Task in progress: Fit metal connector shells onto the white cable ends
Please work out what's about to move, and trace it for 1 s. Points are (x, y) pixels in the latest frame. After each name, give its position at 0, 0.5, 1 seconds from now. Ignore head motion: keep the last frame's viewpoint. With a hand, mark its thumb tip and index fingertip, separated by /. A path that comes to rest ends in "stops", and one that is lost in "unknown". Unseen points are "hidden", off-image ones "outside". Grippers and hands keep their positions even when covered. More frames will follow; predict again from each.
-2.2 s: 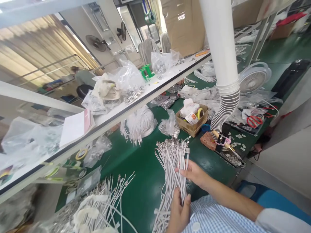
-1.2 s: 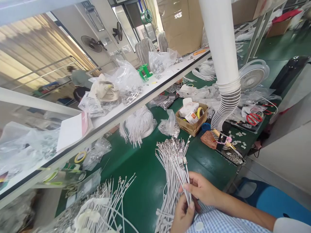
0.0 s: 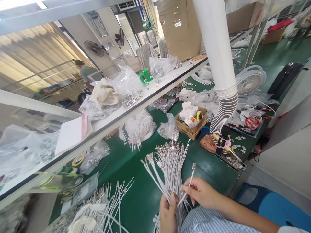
white cable with metal connector: (187, 191) (192, 192) (199, 193)
small bunch of white cables: (162, 186) (166, 173) (169, 169)
left hand: (172, 193)/(175, 198) (173, 175)/(168, 174) (185, 182)/(182, 173)
right hand: (181, 189)/(183, 193) (189, 187)/(192, 193) (195, 191)/(198, 199)

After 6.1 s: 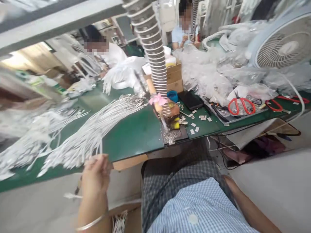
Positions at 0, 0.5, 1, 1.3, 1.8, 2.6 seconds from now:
white cable with metal connector: (95, 168) (156, 200) (159, 185) (161, 177) (161, 174) (160, 173)
left hand: (109, 156)/(108, 160) (160, 197)/(161, 205) (172, 182)/(175, 187) (172, 174)/(175, 178) (171, 174)/(177, 174) (170, 170)/(172, 177)

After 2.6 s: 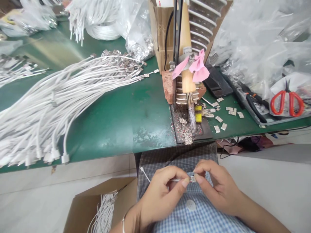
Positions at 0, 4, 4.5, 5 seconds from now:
white cable with metal connector: (171, 181) (142, 182) (153, 180) (151, 178)
yellow sponge with metal clip: (199, 113) (199, 113) (199, 113) (209, 132)
left hand: (187, 180)/(188, 187) (191, 182)/(195, 174) (168, 175)/(166, 180) (163, 175)/(163, 182)

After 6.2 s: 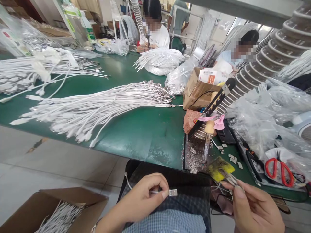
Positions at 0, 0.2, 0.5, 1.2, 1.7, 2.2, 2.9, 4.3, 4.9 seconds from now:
white cable with metal connector: (154, 192) (155, 193) (155, 191) (154, 183) (154, 182) (162, 183) (176, 182) (186, 171) (178, 183)
yellow sponge with metal clip: (214, 167) (213, 167) (215, 166) (216, 171) (221, 171) (213, 155) (211, 150) stops
left hand: (167, 192)/(165, 201) (167, 193)/(166, 201) (167, 193)/(166, 200) (167, 182)/(166, 191) (166, 182)/(166, 191) (172, 184)/(172, 192) (187, 184)/(188, 190) (197, 171)/(195, 175) (190, 183)/(182, 192)

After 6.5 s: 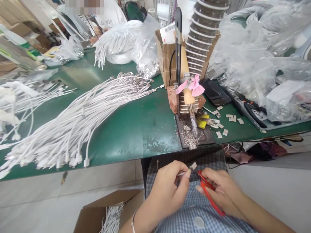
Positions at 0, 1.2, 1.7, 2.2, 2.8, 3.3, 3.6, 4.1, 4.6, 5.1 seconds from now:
white cable with metal connector: (180, 174) (178, 165) (180, 159) (184, 151) (184, 149) (184, 149) (184, 149) (184, 150) (184, 155) (183, 159)
red-handled scissors: (207, 188) (269, 138) (275, 108) stops
left hand: (186, 172)/(187, 177) (189, 163)/(186, 167) (191, 155)/(188, 159) (195, 147)/(192, 150) (196, 144)/(191, 149) (195, 145)/(192, 149) (194, 145)/(191, 149) (194, 144)/(192, 148) (193, 149)/(188, 148) (193, 154)/(189, 153)
right hand: (197, 185)/(211, 189) (254, 134)/(257, 135) (235, 146)/(225, 144) (208, 152)/(210, 154) (209, 150)/(212, 155) (206, 150)/(208, 153) (207, 150)/(209, 153) (206, 149)/(206, 153) (207, 157)/(208, 161) (210, 161)/(212, 166)

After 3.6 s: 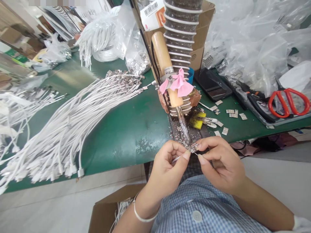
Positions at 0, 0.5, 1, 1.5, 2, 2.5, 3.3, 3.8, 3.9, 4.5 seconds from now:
white cable with metal connector: (176, 159) (176, 159) (176, 164) (176, 169) (175, 164) (175, 157) (175, 157) (175, 157) (175, 157) (180, 172)
left hand: (187, 152)/(185, 157) (188, 152)/(186, 157) (187, 157)/(182, 155) (188, 162)/(182, 161) (184, 163)/(185, 163) (184, 155)/(185, 157) (183, 155)/(184, 157) (183, 156)/(185, 158) (183, 156)/(185, 158) (186, 173)/(189, 174)
right hand: (203, 158)/(204, 164) (201, 157)/(200, 163) (202, 165)/(203, 173) (206, 170)/(208, 178) (204, 166)/(207, 173) (203, 157)/(206, 164) (202, 156)/(205, 163) (201, 155)/(203, 162) (201, 155)/(203, 162) (208, 173)/(209, 181)

